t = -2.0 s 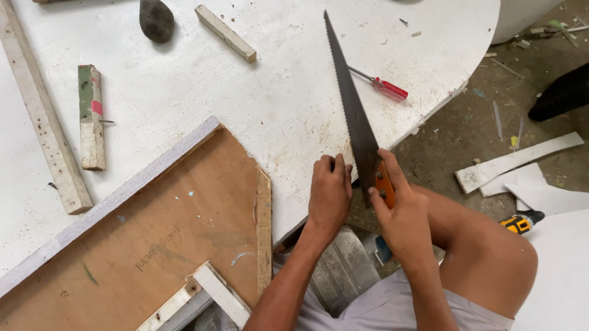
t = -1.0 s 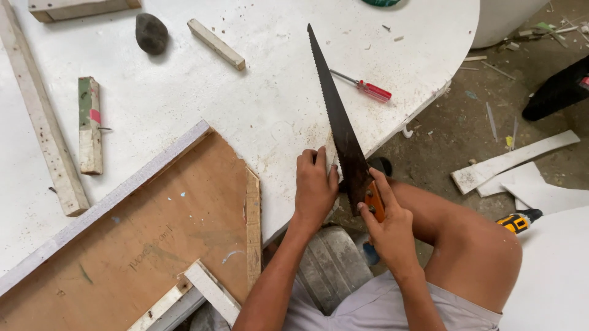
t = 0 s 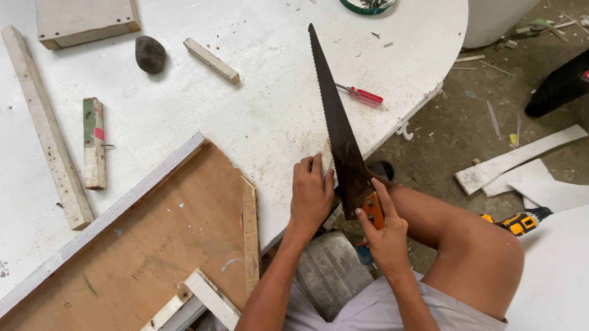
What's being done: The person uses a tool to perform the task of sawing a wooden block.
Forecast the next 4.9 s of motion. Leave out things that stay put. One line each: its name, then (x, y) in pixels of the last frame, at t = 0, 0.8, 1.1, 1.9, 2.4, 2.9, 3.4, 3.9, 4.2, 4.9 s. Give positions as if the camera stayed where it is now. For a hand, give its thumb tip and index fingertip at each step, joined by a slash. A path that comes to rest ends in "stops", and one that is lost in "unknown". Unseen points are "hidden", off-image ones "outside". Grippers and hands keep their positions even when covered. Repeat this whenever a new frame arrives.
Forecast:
hand saw with orange handle: (345, 152) (346, 150) (347, 149) (349, 150) (350, 148) (347, 148) (352, 126) (344, 124) (340, 121) (339, 137)
small pale wooden block: (328, 162) (328, 162) (328, 161) (330, 162) (331, 163) (330, 163) (340, 169) stops
left hand: (330, 170)/(321, 154) (331, 170)/(321, 153) (332, 170)/(321, 153) (333, 171)/(323, 153) (333, 170)/(325, 153) (333, 171)/(322, 153) (336, 171)/(327, 164) (334, 153)/(326, 161) stops
right hand: (360, 210)/(373, 180) (359, 211)/(374, 180) (360, 211)/(375, 181) (359, 210)/(374, 183) (360, 212)/(373, 194) (361, 214)/(373, 200) (366, 174)/(373, 137) (357, 166)/(363, 128) (355, 168)/(358, 126) (355, 188)/(357, 142)

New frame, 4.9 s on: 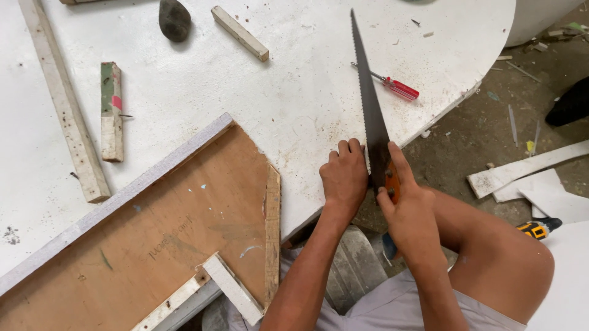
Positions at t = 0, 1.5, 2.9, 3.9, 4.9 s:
hand saw with orange handle: (376, 135) (376, 144) (363, 124) (393, 209) (373, 155)
left hand: (364, 146)/(354, 154) (351, 161)/(354, 157) (352, 167)/(351, 158) (359, 154)/(353, 158) (345, 167)/(355, 160)
right hand: (387, 190)/(397, 142) (389, 198)/(393, 156) (377, 173)/(374, 129) (410, 277)/(414, 234) (391, 211)/(394, 169)

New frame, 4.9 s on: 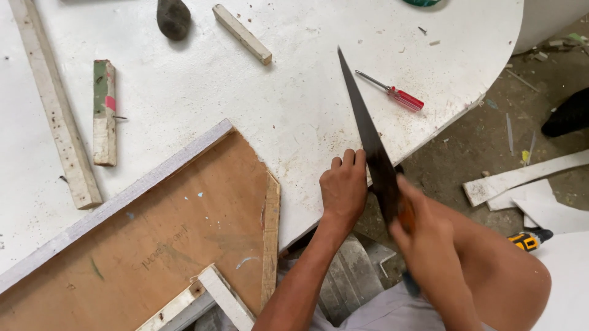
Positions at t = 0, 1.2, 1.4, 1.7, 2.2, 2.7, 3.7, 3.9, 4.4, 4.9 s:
hand saw with orange handle: (378, 163) (386, 213) (375, 138) (389, 210) (379, 134) (380, 159) (376, 143) (388, 229) (394, 218) (382, 140)
left hand: (348, 173)/(358, 166) (346, 163)/(354, 163) (362, 157)/(354, 163) (361, 156)/(354, 163) (361, 159)/(355, 164) (350, 168)/(358, 168) (361, 156)/(353, 163) (358, 154)/(352, 164) (364, 158)/(355, 164) (364, 156)/(360, 162)
right hand: (395, 222)/(400, 179) (399, 284)/(412, 240) (386, 192)/(390, 144) (404, 277)/(411, 232) (391, 180)/(395, 138) (387, 217)/(399, 179) (386, 198)/(390, 155) (402, 302)/(414, 258) (408, 283)/(416, 233) (389, 181)/(395, 137)

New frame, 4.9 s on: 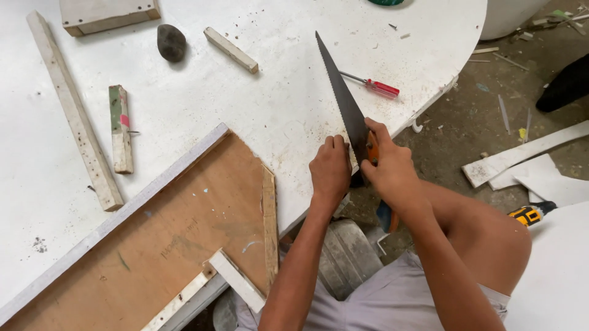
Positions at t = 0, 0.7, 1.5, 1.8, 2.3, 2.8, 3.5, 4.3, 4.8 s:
hand saw with orange handle: (355, 126) (355, 139) (353, 127) (370, 192) (355, 128) (353, 123) (379, 202) (351, 128) (360, 126)
small pale wooden block: (352, 160) (349, 162) (349, 157) (348, 155) (348, 155) (350, 156) (345, 149) (348, 162) (343, 172)
left hand: (345, 144)/(342, 151) (344, 149)/(336, 152) (342, 150)/(339, 154) (334, 153)/(336, 155) (345, 150)/(339, 154) (344, 148)/(340, 150) (334, 154)/(336, 155) (341, 153)/(340, 156) (342, 198)/(342, 193)
right hand: (366, 163)/(366, 121) (372, 181)/(375, 151) (373, 167)/(372, 139) (394, 261)/(400, 231) (374, 175)/(379, 144) (381, 155)/(380, 127) (413, 265)/(416, 240) (372, 158)/(372, 131) (383, 169)/(384, 140)

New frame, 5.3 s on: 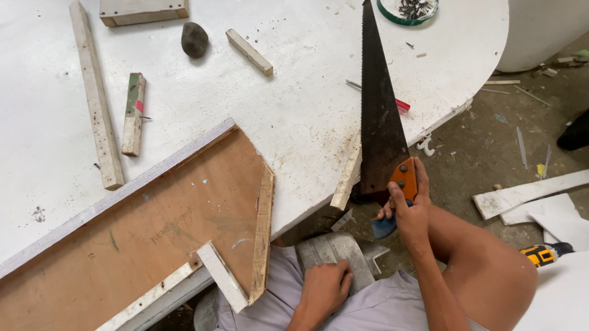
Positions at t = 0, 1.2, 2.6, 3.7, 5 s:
hand saw with orange handle: (383, 129) (386, 129) (387, 128) (367, 125) (366, 138)
small pale wooden block: (348, 173) (348, 173) (348, 173) (355, 155) (355, 145)
left hand: (350, 276)/(344, 276) (351, 275)/(345, 275) (352, 275)/(347, 275) (355, 169)/(346, 155) (352, 137)/(343, 144)
right hand: (393, 185)/(415, 156) (389, 180)/(399, 184) (390, 179)/(400, 184) (378, 168)/(389, 133) (373, 192)/(387, 159)

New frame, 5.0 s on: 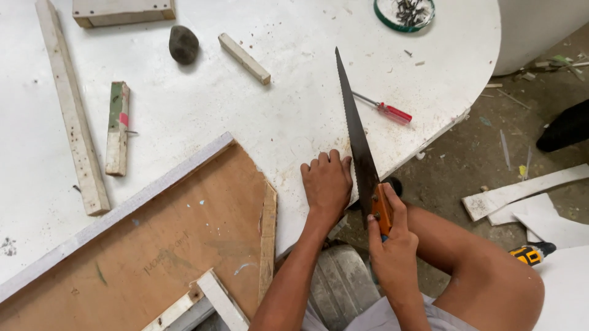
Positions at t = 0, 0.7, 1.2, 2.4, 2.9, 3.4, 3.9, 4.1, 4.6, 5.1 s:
hand saw with orange handle: (364, 163) (372, 201) (363, 158) (376, 220) (362, 145) (363, 156) (363, 144) (361, 144) (372, 209) (377, 222)
left hand: (347, 157)/(337, 163) (350, 156)/(340, 170) (350, 160)/(344, 167) (347, 155)/(336, 164) (347, 156)/(338, 164) (350, 157)/(340, 166) (348, 161)/(338, 166) (349, 159)/(340, 163) (341, 168)/(345, 167) (341, 165)/(343, 165)
right hand: (372, 218)/(385, 185) (388, 275)/(401, 242) (369, 206)/(378, 177) (397, 288)/(402, 259) (368, 198)/(378, 170) (372, 205)/(382, 179) (370, 187)/(381, 164) (371, 184)/(380, 165) (383, 266)/(395, 242) (391, 295)/(407, 268)

